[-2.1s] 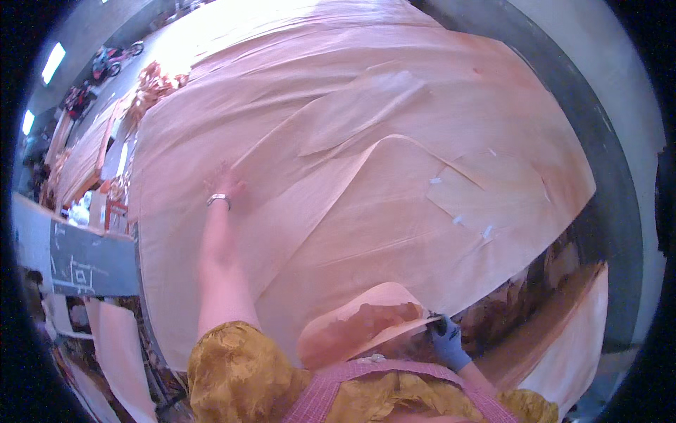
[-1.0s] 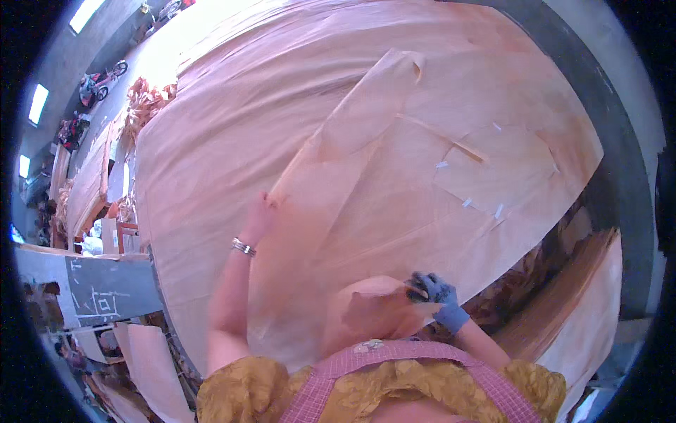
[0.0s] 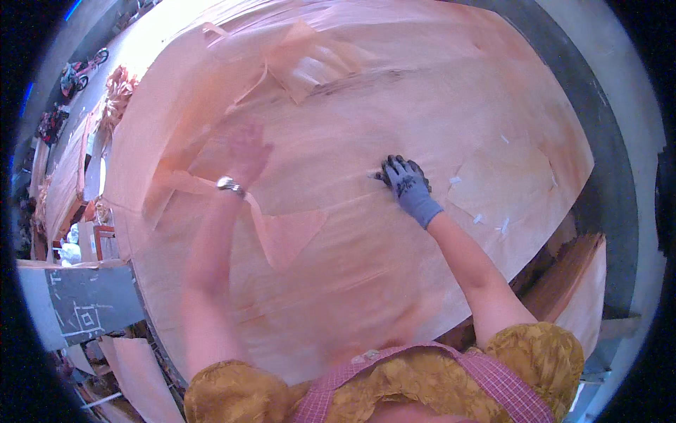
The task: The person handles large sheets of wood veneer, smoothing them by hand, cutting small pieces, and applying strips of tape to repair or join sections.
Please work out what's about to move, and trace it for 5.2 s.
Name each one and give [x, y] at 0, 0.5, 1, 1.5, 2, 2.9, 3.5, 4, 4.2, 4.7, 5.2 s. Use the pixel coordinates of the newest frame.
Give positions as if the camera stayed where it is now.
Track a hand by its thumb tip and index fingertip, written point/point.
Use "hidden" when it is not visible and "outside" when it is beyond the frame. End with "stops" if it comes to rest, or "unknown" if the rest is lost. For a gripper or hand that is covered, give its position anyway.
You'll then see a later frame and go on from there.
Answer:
large patched veneer sheet: [354, 222] [358, 221] [390, 224] [414, 217] [419, 224] [421, 244] [246, 325] stops
torn veneer piece: [238, 74] [238, 74] [238, 74] [238, 74] [238, 74] [238, 74] [238, 74] [244, 67] [244, 54] [395, 155] [452, 224]
small knife: [381, 176] [399, 190] [529, 205] [539, 212] [542, 195] [536, 178] [359, 62] [343, 21] outside [527, 118] [551, 182]
left hand: [268, 143]/[261, 118] [281, 181]/[262, 157] [316, 277]/[294, 260] [313, 322]/[285, 317] [349, 332]/[322, 331] [367, 285]/[338, 277] [290, 197]/[262, 184] [208, 131]/[201, 131] [205, 132]/[201, 135] [363, 235]/[361, 227] [450, 290]/[448, 287]
right hand: [393, 177]/[390, 162] [411, 191]/[408, 176] [531, 209]/[536, 200] [542, 221]/[545, 210] [545, 200]/[548, 190] [535, 182]/[533, 172] [353, 63]/[357, 47] [339, 29]/[342, 24] [379, 1]/outside [535, 120]/[532, 108] [557, 180]/[552, 171]

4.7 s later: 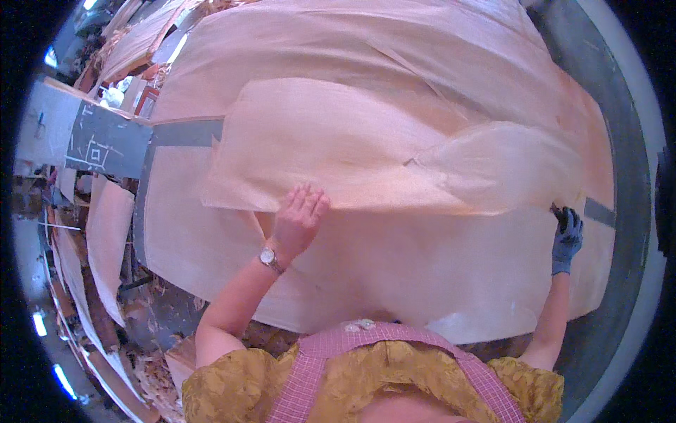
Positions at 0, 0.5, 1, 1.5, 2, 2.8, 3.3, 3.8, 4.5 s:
torn veneer piece: [380, 153] [406, 251] [410, 260] [407, 255] [406, 238] [370, 243] [358, 241] stops
small knife: [558, 213] [543, 291] [490, 227] [508, 220] [506, 192] [357, 173] [338, 189] [338, 195] [316, 160]
left hand: [320, 206]/[322, 198] [373, 310]/[374, 306] [363, 235]/[364, 211] [340, 182]/[334, 175] [348, 166]/[344, 158] [307, 173]/[279, 163] [313, 182]/[293, 164] [289, 174]/[276, 175] [295, 172]/[288, 156]
right hand: [563, 220]/[568, 206] [549, 293]/[551, 281] [496, 228]/[498, 212] [505, 225]/[511, 221] [503, 198]/[509, 194] [363, 185]/[362, 166] [344, 203]/[338, 178] [346, 206]/[338, 185] [326, 175]/[328, 165]

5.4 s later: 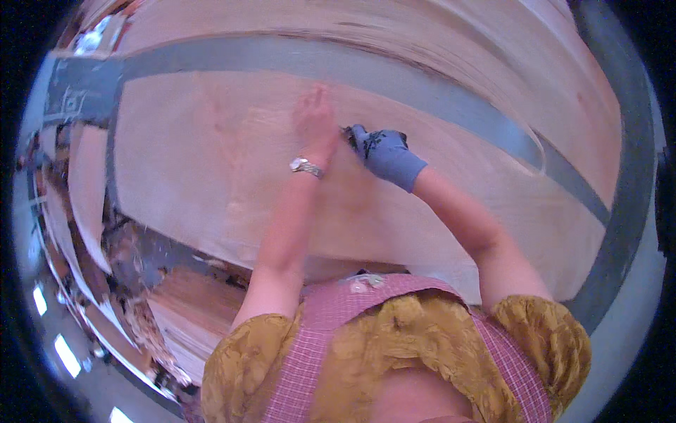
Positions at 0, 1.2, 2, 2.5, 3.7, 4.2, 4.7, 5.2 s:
torn veneer piece: [375, 211] [368, 209] [404, 234] [407, 249] stops
small knife: [350, 134] [393, 282] [454, 272] [118, 196] [33, 206] [141, 233] [348, 187] [343, 186]
white tape strip: hidden hidden hidden hidden [59, 214] [150, 233] [295, 210] [297, 202]
left hand: [326, 106]/[318, 86] [335, 106]/[322, 85] [217, 115]/[210, 98] unknown
right hand: [366, 147]/[362, 135] [402, 280]/[400, 272] [450, 286]/[462, 263] [123, 207]/[123, 200] [34, 204]/[27, 204] [117, 219]/[113, 168] [307, 200]/[336, 170] [313, 186]/[344, 163]

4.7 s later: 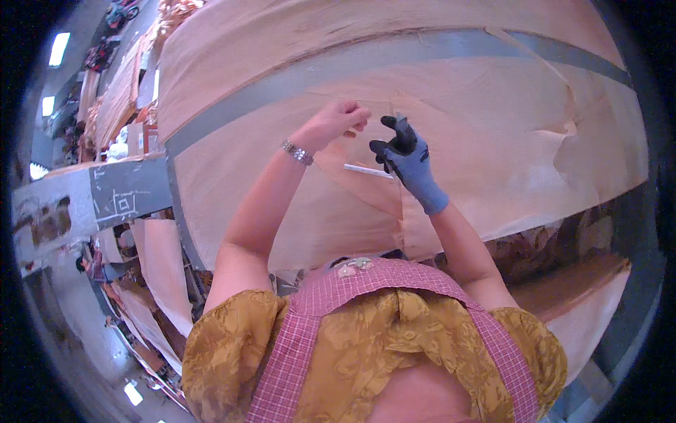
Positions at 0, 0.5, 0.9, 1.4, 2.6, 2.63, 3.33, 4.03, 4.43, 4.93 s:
small knife: [399, 125] [396, 133] [370, 121] [364, 120] [362, 119] [359, 117] [501, 79] [498, 82] [512, 86] [477, 95]
white tape strip: [368, 170] [366, 168] [343, 115] [341, 121] [347, 112] [347, 113] [482, 79] [496, 127] [506, 126] [483, 108]
left hand: [371, 110]/[366, 124] [383, 130]/[374, 140] [333, 88]/[326, 88] [327, 117]/[331, 102] [332, 130]/[340, 106] [332, 130]/[339, 107] [361, 99]/[364, 74] [479, 101]/[485, 80] [474, 97]/[483, 81] [461, 115]/[467, 90]
right hand: [372, 147]/[384, 119] [373, 142]/[389, 117] [352, 130]/[350, 134] [349, 131]/[347, 135] [370, 124]/[372, 123] [372, 123]/[373, 121] [492, 86]/[490, 90] [488, 89]/[487, 93] [506, 94]/[506, 92] [471, 104]/[484, 105]

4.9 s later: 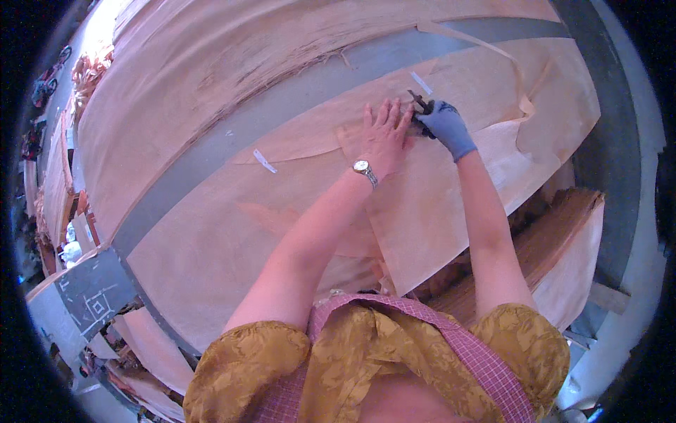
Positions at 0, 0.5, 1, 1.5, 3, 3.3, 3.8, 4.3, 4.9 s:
large patched veneer sheet: [296, 190] [296, 190] [296, 190] [296, 190] [346, 229] [335, 307] [338, 261] [328, 140] [328, 140]
torn veneer piece: [428, 206] [428, 206] [428, 206] [428, 206] [417, 258] [391, 277] [375, 269] stops
small knife: [419, 103] [404, 128] [340, 144] [425, 77] [399, 326] [382, 351] [358, 402] [343, 415] [250, 387]
white tape strip: [433, 120] [401, 110] [401, 110] [401, 110] [401, 110] hidden hidden hidden hidden
long bamboo stick: hidden hidden hidden hidden hidden hidden [422, 399] [311, 399] [286, 370]
left hand: [410, 135]/[411, 105] [342, 112]/[339, 87] [332, 177]/[331, 154] [331, 178]/[329, 154] [305, 255]/[308, 243] [311, 351]/[312, 341] [223, 315]/[222, 303] [286, 377]/[291, 370] [243, 397]/[241, 394]
right hand: [415, 115]/[428, 111] [390, 141]/[387, 141] [346, 155]/[353, 150] [414, 89]/[416, 88] [395, 328]/[401, 322] [379, 353]/[391, 350] [358, 404]/[358, 405] [340, 416]/[347, 417] [247, 389]/[248, 384]

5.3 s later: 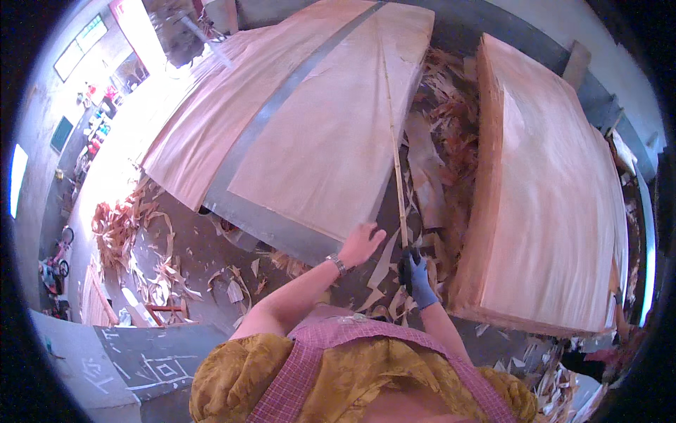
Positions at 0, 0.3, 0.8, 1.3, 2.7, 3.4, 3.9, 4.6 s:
large patched veneer sheet: [327, 132] [327, 132] [326, 124] [339, 116] [519, 210] [581, 221] [579, 223] [569, 220]
small knife: [405, 266] hidden hidden hidden [545, 321] [611, 315] [595, 326] [588, 320]
long bamboo stick: [396, 159] [321, 256] [277, 228] [338, 270] hidden hidden hidden hidden
left hand: [382, 235]/[375, 228] [302, 174]/[290, 157] [279, 157]/[276, 163] [282, 146]/[278, 150] [471, 253]/[465, 259] [479, 265]/[479, 269] [493, 287]/[489, 283] [497, 282]/[494, 280]
right hand: [404, 253]/[400, 253] [331, 286]/[335, 277] [312, 306]/[323, 295] [332, 323]/[343, 319] [538, 317]/[534, 327] [606, 313]/[603, 316] [592, 323]/[591, 324] [586, 316]/[585, 315]

